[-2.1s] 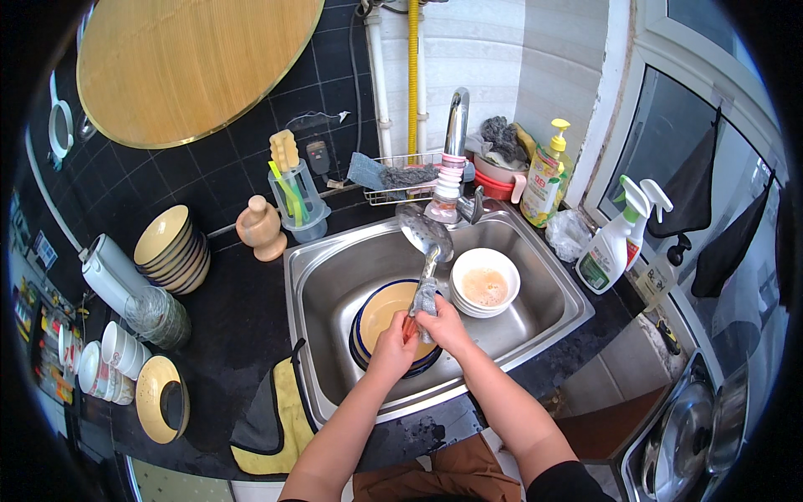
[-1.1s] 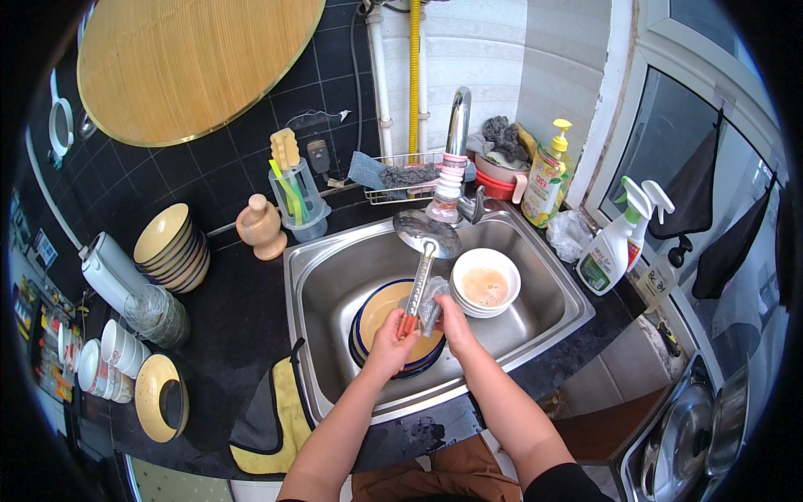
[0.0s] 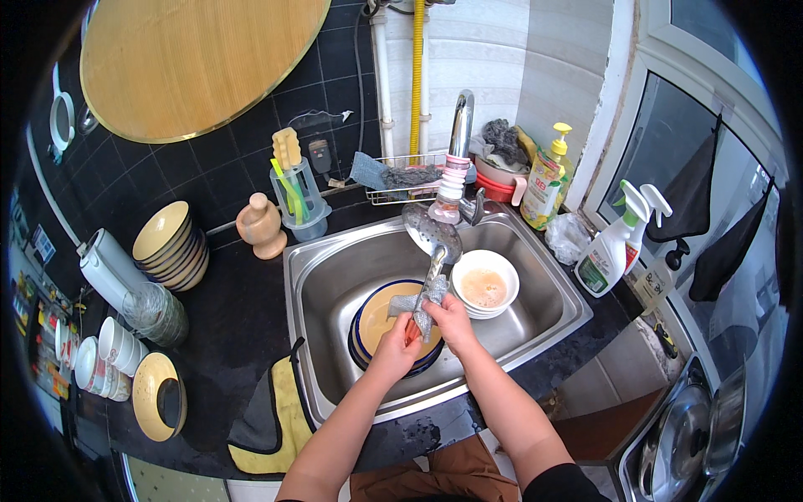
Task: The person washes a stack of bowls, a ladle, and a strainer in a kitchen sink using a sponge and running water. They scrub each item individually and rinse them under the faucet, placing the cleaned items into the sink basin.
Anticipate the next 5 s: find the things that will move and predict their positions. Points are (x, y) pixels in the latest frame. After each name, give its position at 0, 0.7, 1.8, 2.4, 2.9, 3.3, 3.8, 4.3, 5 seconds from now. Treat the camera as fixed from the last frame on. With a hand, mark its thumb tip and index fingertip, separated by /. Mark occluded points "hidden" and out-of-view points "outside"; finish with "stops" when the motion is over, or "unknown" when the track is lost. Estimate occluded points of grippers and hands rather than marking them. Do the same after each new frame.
gray scrubbing cloth: (424, 305) (429, 303) (444, 290) (444, 292) (425, 303) (425, 304) stops
left hand: (420, 337)/(416, 316) (417, 340)/(414, 321) (426, 344)/(423, 325) (429, 341)/(428, 333) (416, 330)/(417, 326) stops
right hand: (425, 303)/(422, 302) (424, 306)/(422, 304) (437, 290)/(440, 293) (442, 284)/(436, 286) (417, 310)/(418, 308) (418, 315)/(416, 309) (435, 301)/(429, 298) (418, 308)/(418, 310) (419, 311)/(417, 309)

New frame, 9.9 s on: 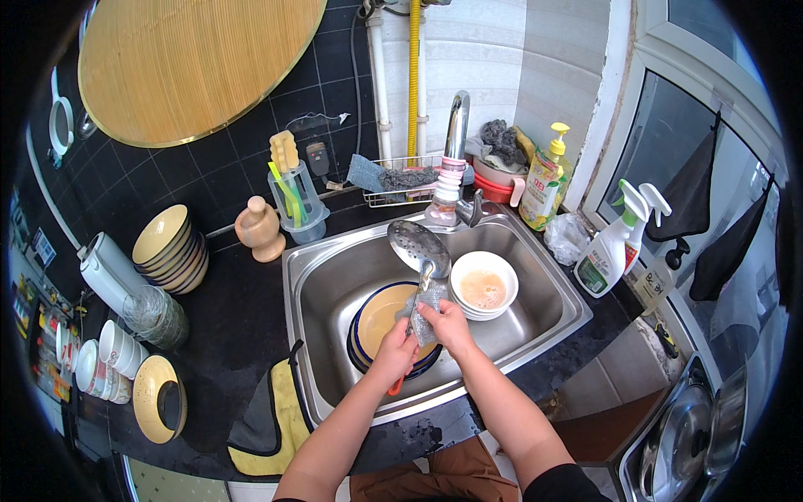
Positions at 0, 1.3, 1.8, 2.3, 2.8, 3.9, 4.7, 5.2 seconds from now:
gray scrubbing cloth: (425, 307) (415, 304) (413, 305) (416, 306) (417, 308) (413, 308) (426, 304) (403, 298)
right hand: (419, 308)/(416, 308) (414, 308)/(408, 306) (413, 307)/(408, 307) (416, 307)/(412, 305) (416, 307)/(411, 305) (418, 311)/(415, 311) (434, 297)/(421, 303) (416, 313)/(416, 302)

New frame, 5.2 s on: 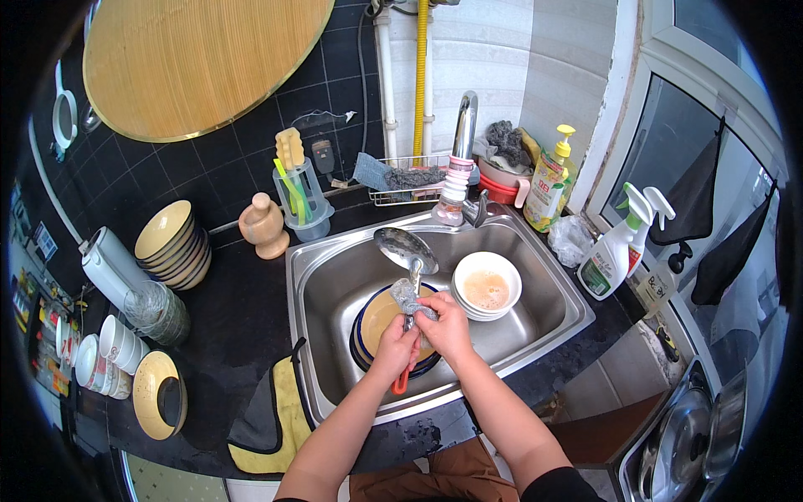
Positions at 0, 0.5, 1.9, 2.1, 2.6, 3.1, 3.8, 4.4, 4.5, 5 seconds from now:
metal skimmer with orange handle: (415, 272) (412, 276) (434, 275) (426, 274) (431, 273) (434, 276) (436, 276) (435, 280) (429, 276) (426, 277)
gray scrubbing cloth: (406, 297) (401, 303) (421, 290) (412, 310) (439, 293) (435, 292) (443, 297) (430, 315) (431, 309) (429, 308)
left hand: (417, 325)/(417, 327) (411, 325)/(415, 321) (429, 329)/(429, 333) (425, 325)/(427, 328) (429, 325)/(434, 317) (431, 329)/(435, 314) (433, 330)/(439, 310) (428, 331)/(434, 317) stops
right hand: (419, 312)/(420, 301) (413, 321)/(411, 313) (443, 302)/(438, 291) (437, 316)/(431, 306) (455, 301)/(438, 285) (451, 309)/(440, 301) (453, 308)/(441, 295) (440, 319)/(433, 305) stops

